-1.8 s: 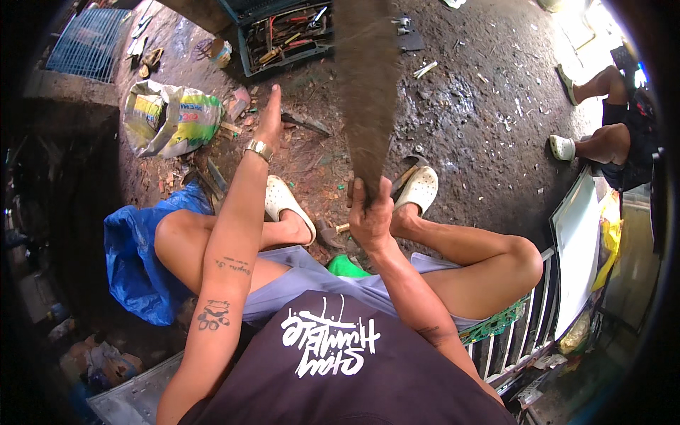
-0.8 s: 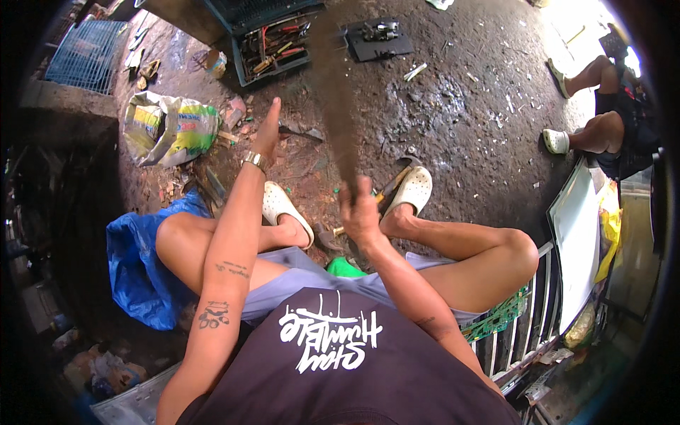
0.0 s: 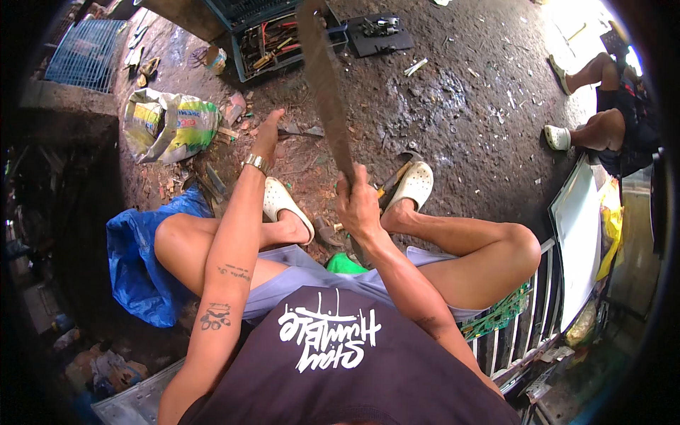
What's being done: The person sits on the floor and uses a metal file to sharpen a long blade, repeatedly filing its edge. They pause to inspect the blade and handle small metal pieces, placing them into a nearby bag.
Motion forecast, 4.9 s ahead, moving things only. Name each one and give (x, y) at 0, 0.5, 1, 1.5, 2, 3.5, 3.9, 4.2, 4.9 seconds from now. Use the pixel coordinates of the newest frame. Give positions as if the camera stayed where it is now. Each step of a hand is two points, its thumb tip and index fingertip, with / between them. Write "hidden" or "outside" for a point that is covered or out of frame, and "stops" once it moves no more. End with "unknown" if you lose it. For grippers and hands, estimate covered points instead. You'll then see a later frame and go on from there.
long rusty machete: (330, 106) (316, 109) (318, 107) (328, 103) (321, 109) (321, 141) (319, 108) (326, 120) (326, 156)
left hand: (283, 108)/(283, 113) (278, 109)/(276, 115) (275, 101)/(271, 110) (276, 96)/(275, 108) (277, 98)/(278, 111) (278, 102)/(281, 111) (279, 104)/(277, 114) (278, 108)/(277, 115) (279, 110)/(279, 119)

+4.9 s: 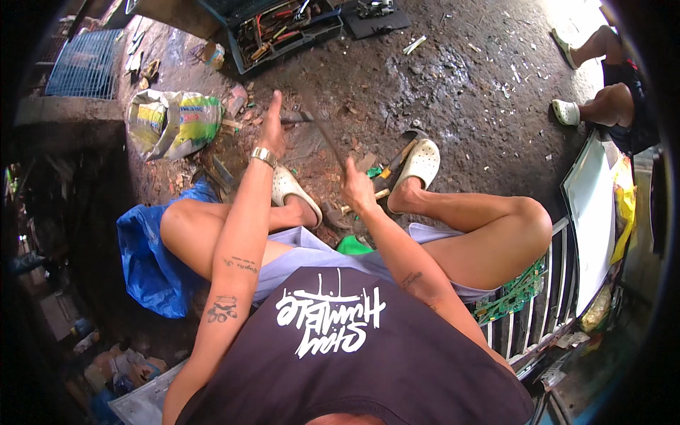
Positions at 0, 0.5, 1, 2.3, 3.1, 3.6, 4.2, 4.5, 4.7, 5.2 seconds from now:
long rusty machete: (327, 138) (325, 128) (330, 129) (348, 88) (341, 99) (335, 92) (340, 134) (340, 99) (338, 144) (343, 144)
flat gray metal strip: (296, 117) (295, 119) (295, 120) (293, 109) (295, 118) (295, 112) stops
left hand: (276, 96)/(279, 106) (275, 95)/(274, 105) (274, 97)/(277, 106) (262, 77)/(268, 97) (266, 98)/(271, 107) (261, 82)/(277, 103) (266, 72)/(272, 99) (265, 66)/(271, 92) (269, 62)/(273, 90) (258, 62)/(269, 88)
right hand: (343, 171)/(349, 163) (343, 167)/(349, 161) (344, 169)/(351, 161) (346, 161)/(353, 154) (349, 158)/(356, 153) (348, 158)/(355, 155) (349, 168)/(356, 162) (352, 159)/(359, 154) (352, 173)/(359, 169) (354, 176)/(361, 170)

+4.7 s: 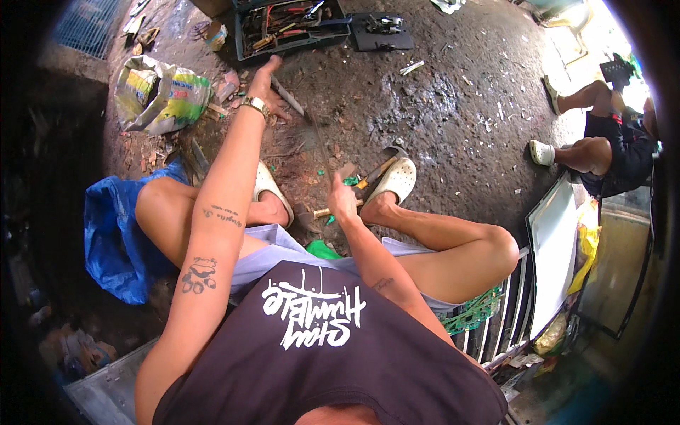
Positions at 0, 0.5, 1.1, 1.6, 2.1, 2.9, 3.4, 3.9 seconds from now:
long rusty machete: (322, 149) (327, 149) (326, 145) (328, 122) (329, 115) (322, 132) (332, 112) (353, 109)
flat gray metal strip: (289, 99) (289, 104) (289, 102) (292, 119) (289, 127) (286, 121) (300, 119) (297, 111)
left hand: (277, 54)/(270, 83) (265, 52)/(267, 81) (280, 66)/(269, 83) (266, 109)/(262, 103) (258, 132)/(259, 128) (259, 114)/(259, 115) (276, 107)/(276, 110) (273, 114)/(268, 105)
right hand: (331, 179)/(338, 176) (333, 182)/(340, 178) (336, 187)/(343, 186) (335, 179)/(342, 175) (332, 171)/(339, 166) (331, 178)/(336, 172) (332, 170)/(339, 163) (350, 163)/(359, 158)

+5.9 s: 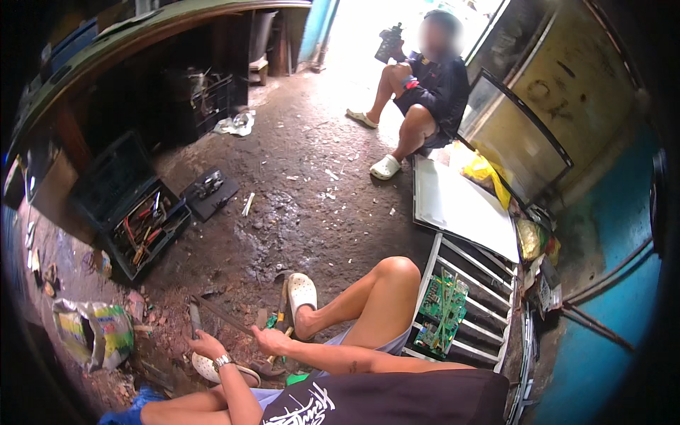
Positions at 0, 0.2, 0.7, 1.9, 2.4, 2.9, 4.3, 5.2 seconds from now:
long rusty machete: (226, 317) (232, 312) (243, 329) (235, 341) stops
flat gray metal strip: (195, 317) (194, 316) (164, 293) (165, 295) (165, 295) (166, 299) (169, 305) (195, 306)
left hand: (194, 328)/(181, 329) (194, 326)/(181, 333) (132, 283)/(132, 283) (126, 285)/(130, 289) (128, 282)/(131, 288) (132, 288)/(133, 294) (189, 327)/(180, 315) (204, 335)/(203, 342)
right hand: (261, 342)/(256, 328) (261, 334)/(259, 322) (275, 344)/(271, 334) (247, 261)/(248, 256) (219, 286)/(214, 274) (201, 299)/(202, 292) (290, 351)/(287, 344) (278, 319)/(290, 308)

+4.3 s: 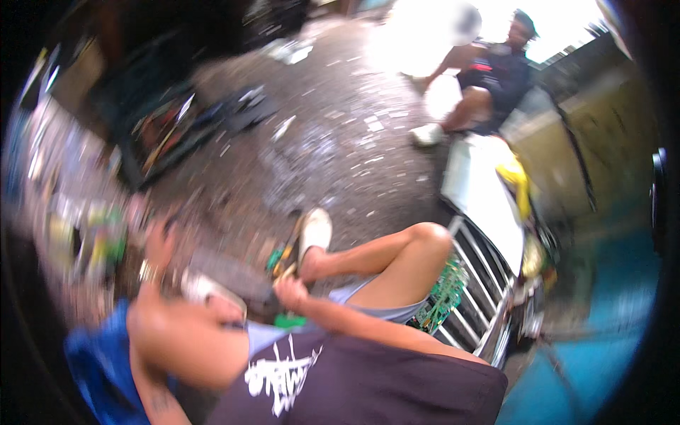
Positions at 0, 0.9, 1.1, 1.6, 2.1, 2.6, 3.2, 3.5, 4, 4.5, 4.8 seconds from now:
long rusty machete: (239, 276) (239, 276) (239, 276) (239, 276) (239, 276) (239, 276) (239, 276) (239, 276) (239, 276) (232, 271) (230, 264)
flat gray metal strip: (172, 221) (197, 227) (196, 229) (194, 233) (196, 232) (197, 233) (196, 238) (194, 236) (184, 240) (168, 221) (155, 198)
claw hammer with yellow and black handle: (288, 249) (287, 235) (289, 234) (256, 198) (205, 164) (201, 125) (202, 208) (227, 171) (275, 235) (278, 243) (278, 243)
left hand: (188, 249)/(181, 235) (200, 259)/(196, 267) (195, 263)/(183, 264) (195, 268)/(183, 265) (197, 269)/(186, 268) (201, 269)/(190, 269) (202, 272)/(190, 273) (200, 270)/(187, 269) (176, 256)/(183, 267) (139, 219)/(141, 216) (134, 193)/(138, 184)
right hand: (284, 295)/(282, 287) (281, 258)/(296, 250) (286, 246)/(303, 241) (263, 222)/(269, 221) (213, 190)/(220, 189) (207, 168)/(212, 169) (209, 206)/(219, 214) (231, 196)/(243, 197) (287, 259)/(296, 251) (284, 302)/(278, 285) (286, 292)/(271, 273)

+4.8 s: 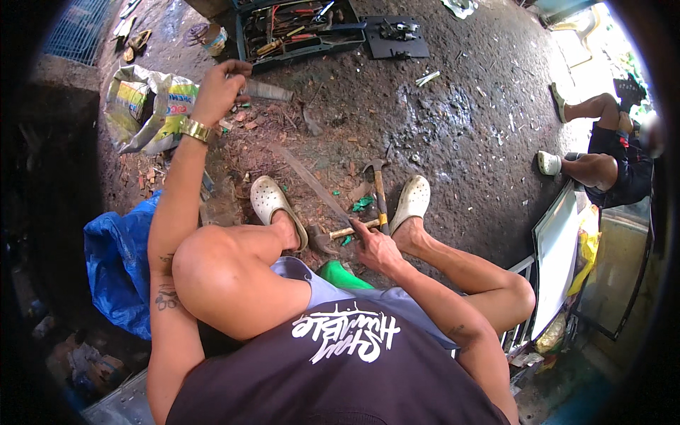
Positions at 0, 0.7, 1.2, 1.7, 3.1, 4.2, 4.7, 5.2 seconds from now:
long rusty machete: (322, 194) (338, 187) (368, 170) (359, 153) (344, 175) (349, 156) (339, 182) (349, 175)
flat gray metal strip: (266, 91) (300, 111) (299, 111) (302, 116) (304, 127) (315, 128) (307, 130) (302, 123)
left hand: (241, 77)/(250, 69) (280, 91)/(286, 86) (275, 86)/(275, 84) (287, 100)/(291, 98) (285, 121)/(291, 114) (294, 122)/(300, 121) (289, 122)/(297, 119) (273, 110)/(278, 102)
right hand: (361, 246)/(356, 219) (371, 248)/(371, 225) (373, 227)/(381, 206) (361, 225)/(366, 204) (353, 211)/(360, 198) (347, 215)/(356, 197) (349, 221)/(355, 204) (358, 220)/(362, 206)

